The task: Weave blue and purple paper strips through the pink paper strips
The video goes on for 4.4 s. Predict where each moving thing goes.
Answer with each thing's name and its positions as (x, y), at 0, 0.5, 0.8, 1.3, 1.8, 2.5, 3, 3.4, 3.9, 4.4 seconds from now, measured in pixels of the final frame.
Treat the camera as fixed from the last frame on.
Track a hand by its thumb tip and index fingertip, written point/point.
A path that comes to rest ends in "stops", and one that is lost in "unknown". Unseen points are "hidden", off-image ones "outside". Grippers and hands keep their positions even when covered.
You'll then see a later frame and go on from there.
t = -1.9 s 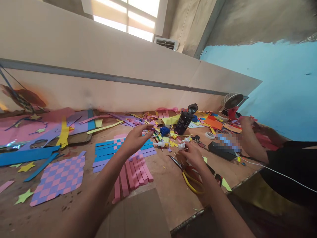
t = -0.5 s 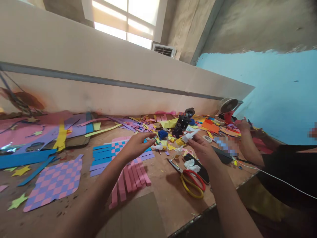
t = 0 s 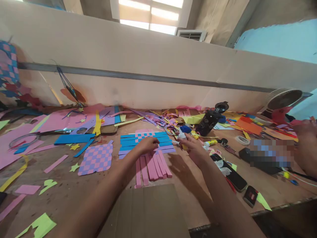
small white glue bottle with yellow label: (181, 137) (179, 141) (177, 140) (170, 141) (175, 139) (177, 139) (181, 142) (182, 140) (170, 141) (166, 143)
right hand: (178, 138)/(177, 135) (173, 137)/(176, 138) (171, 136)/(174, 136) (165, 137)/(166, 134) (170, 141)/(173, 137) (178, 137)/(178, 136) (180, 138)/(181, 139) (179, 138)/(181, 140) (168, 143)/(169, 140) (163, 143)/(166, 144)

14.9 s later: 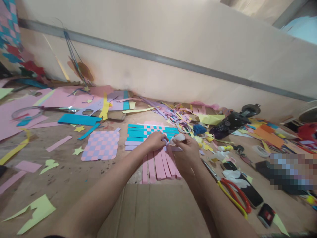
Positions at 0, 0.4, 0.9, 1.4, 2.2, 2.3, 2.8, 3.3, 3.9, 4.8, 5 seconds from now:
small white glue bottle with yellow label: (177, 138) (177, 138) (177, 139) (176, 139) (176, 139) (176, 139) (176, 139) (181, 138) (200, 136) (212, 156) (206, 157)
scissors with red and yellow handles: (227, 188) (227, 188) (227, 188) (227, 188) (227, 188) (227, 188) (227, 188) (227, 188) (227, 188) (220, 182) (221, 184)
left hand: (164, 143)/(168, 142) (164, 143)/(168, 142) (163, 143)/(168, 142) (164, 143)/(168, 143) (164, 143)/(168, 142) (164, 143)/(168, 142) (164, 143)/(167, 142) (163, 143)/(168, 142) (191, 145)/(189, 132) (222, 163)/(216, 158) (220, 155)/(211, 158)
right hand: (174, 139)/(176, 141) (173, 139)/(176, 140) (174, 139)/(177, 142) (173, 139)/(176, 143) (173, 139)/(175, 141) (172, 139)/(174, 141) (172, 139)/(175, 143) (177, 137)/(180, 139) (205, 138)/(204, 135) (231, 200)/(222, 179) (227, 195)/(222, 179)

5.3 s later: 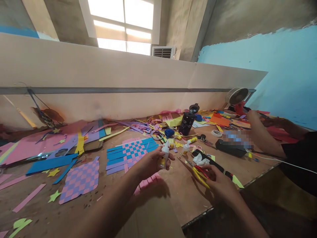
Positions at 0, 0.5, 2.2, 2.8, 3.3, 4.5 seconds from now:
small white glue bottle with yellow label: (164, 156) (166, 152) (131, 131) (155, 136) (176, 116) (159, 134)
scissors with red and yellow handles: (198, 173) (202, 167) (185, 187) stops
left hand: (166, 154)/(169, 151) (166, 148)/(167, 143) (127, 120)/(137, 122) (145, 126)/(159, 133) (148, 129)/(154, 132) (164, 140)/(167, 135)
right hand: (203, 178)/(200, 170) (209, 181)/(206, 170) (190, 159)/(185, 152) (153, 129)/(152, 128) (174, 106)/(174, 110) (153, 128)/(157, 131)

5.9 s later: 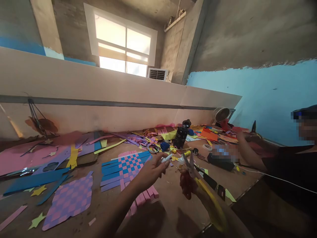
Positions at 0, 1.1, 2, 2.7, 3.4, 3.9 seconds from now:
small white glue bottle with yellow label: (166, 159) (173, 168) (172, 170) (169, 167) (173, 149) (165, 153)
scissors with red and yellow handles: (196, 180) (193, 187) (195, 186) (192, 191) (176, 183) (176, 183)
left hand: (170, 161)/(170, 159) (177, 170)/(180, 169) (177, 173)/(179, 169) (177, 172)/(177, 166) (152, 157)/(148, 150) (140, 167)/(142, 168)
right hand: (191, 188)/(180, 173) (182, 192)/(180, 180) (184, 188)/(184, 184) (192, 189)/(188, 181) (169, 149)/(171, 148) (162, 152)/(165, 154)

